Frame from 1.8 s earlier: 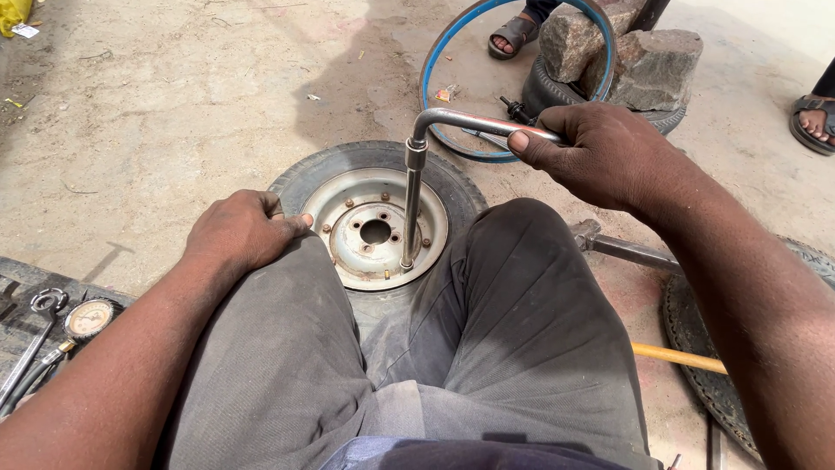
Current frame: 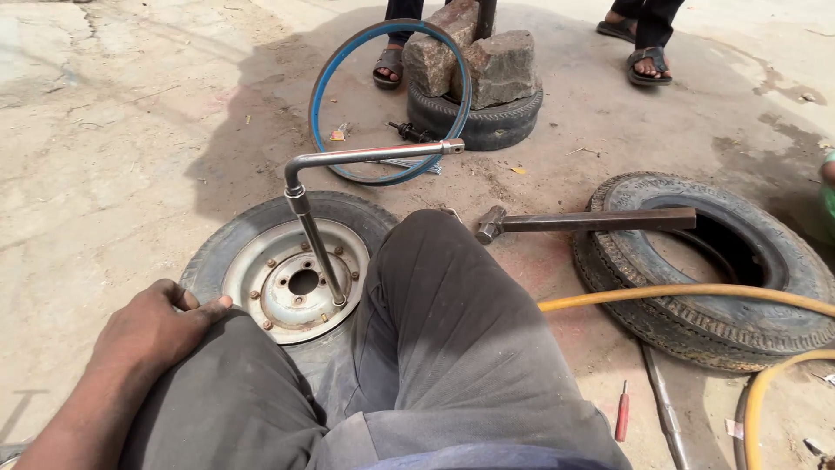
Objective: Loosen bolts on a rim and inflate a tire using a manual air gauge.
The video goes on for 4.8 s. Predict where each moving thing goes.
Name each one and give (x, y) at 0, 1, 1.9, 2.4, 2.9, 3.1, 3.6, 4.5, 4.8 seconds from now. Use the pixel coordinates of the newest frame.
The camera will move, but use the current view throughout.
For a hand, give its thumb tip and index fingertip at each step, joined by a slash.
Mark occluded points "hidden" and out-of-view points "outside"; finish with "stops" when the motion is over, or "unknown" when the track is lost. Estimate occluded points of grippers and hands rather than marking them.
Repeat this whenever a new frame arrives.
yellow air hose with brass chuck: hidden (525, 247) (341, 308) (340, 305) (339, 308) (339, 306) (336, 311) (376, 334) (368, 330)
left hand: (229, 301)/(186, 315) (242, 302)/(205, 311) (299, 280)/(307, 305) (320, 290)/(325, 314) (324, 295)/(326, 320) (326, 296)/(327, 320) (323, 303)/(321, 322) (330, 323)/(305, 326) (322, 316)/(312, 319)

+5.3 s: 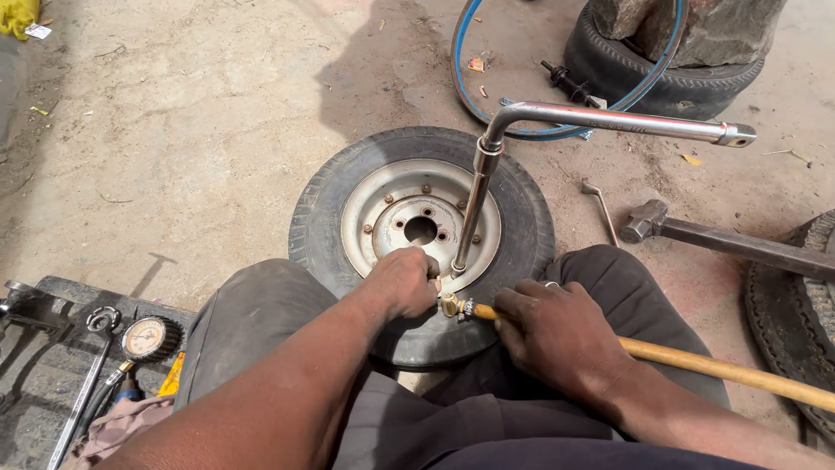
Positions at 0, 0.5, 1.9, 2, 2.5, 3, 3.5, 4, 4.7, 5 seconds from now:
yellow air hose with brass chuck: (484, 312) (570, 311) (438, 268) stops
left hand: (436, 284)/(434, 278) (443, 306)/(444, 286) (425, 263)/(433, 272) (427, 254)/(434, 271) (429, 266)/(437, 277) (426, 278)/(432, 278) (425, 277)/(435, 281) (425, 275)/(432, 280) stops
right hand: (500, 322)/(492, 301) (581, 315)/(578, 288) (458, 280)/(450, 259) (458, 280)/(446, 263) (456, 276)/(446, 262) (454, 279)/(445, 272) (451, 274)/(446, 275) (453, 278)/(442, 272) (458, 270)/(450, 268) (457, 272)/(450, 269)

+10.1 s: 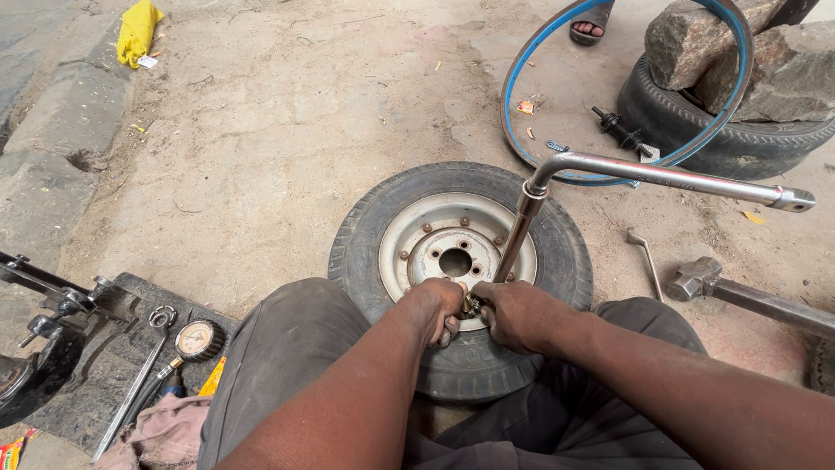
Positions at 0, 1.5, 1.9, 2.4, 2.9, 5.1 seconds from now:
yellow air hose with brass chuck: (471, 305) (473, 304) (471, 305) (467, 307) (469, 323) (583, 400)
left hand: (459, 289)/(461, 309) (458, 291)/(462, 310) (457, 295)/(461, 310) (460, 291)/(461, 307) (438, 293)/(430, 291) (469, 250)/(461, 237)
right hand: (485, 310)/(478, 300) (482, 312)/(478, 303) (481, 312)/(476, 302) (480, 315)/(474, 299) (489, 341)/(477, 315) unknown

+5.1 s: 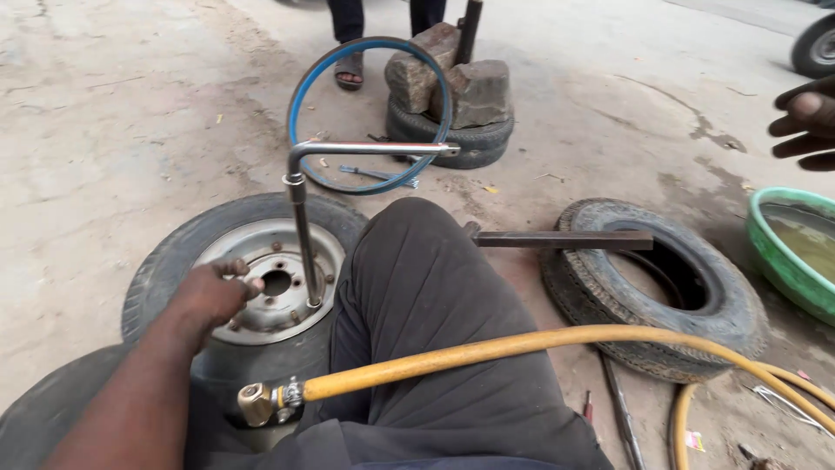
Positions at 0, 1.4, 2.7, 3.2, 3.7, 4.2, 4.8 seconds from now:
yellow air hose with brass chuck: (378, 373) (378, 373) (378, 373) (378, 373) (378, 373) (378, 373) (318, 331)
dial tire pressure gauge with black hose: hidden outside (178, 314) (199, 305) (202, 317) (196, 328) (149, 350)
left hand: (258, 291)/(250, 283) outside (164, 346)/(106, 325) (163, 340)/(116, 314) (166, 344)/(123, 313) (197, 363)/(145, 309) (256, 362)/(247, 356)

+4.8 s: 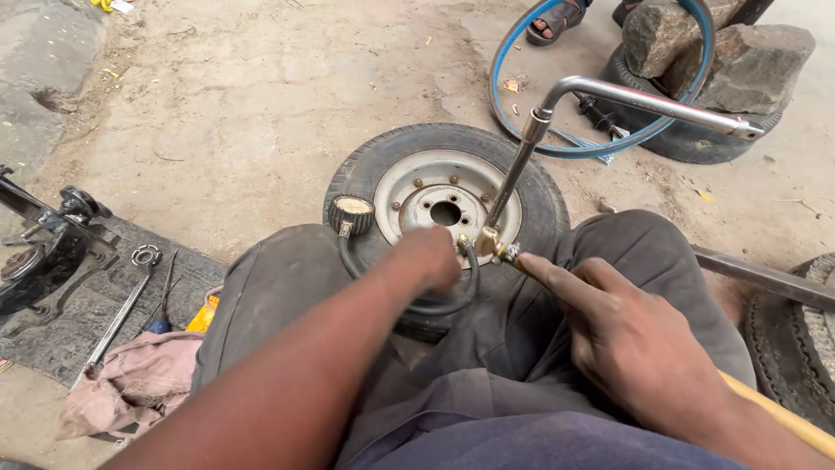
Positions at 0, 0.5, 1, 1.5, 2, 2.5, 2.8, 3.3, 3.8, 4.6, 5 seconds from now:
yellow air hose with brass chuck: (521, 261) (473, 239) (472, 226) (473, 216) (624, 286) (660, 307) (658, 302) (655, 301) (632, 295) stops
left hand: (447, 263)/(437, 254) (449, 235)/(450, 236) (453, 225)/(456, 238) (452, 232)/(451, 238) (443, 236)/(445, 246) (449, 223)/(450, 239) (443, 227)/(444, 242) (440, 227)/(446, 235) stops
right hand: (568, 319)/(531, 256) (496, 257)/(478, 240) (491, 252)/(478, 243) (492, 251)/(481, 242) (489, 249)/(482, 243) (498, 249)/(495, 251) (499, 249)/(499, 253) (493, 250)/(487, 251) (487, 248)/(479, 246) stops

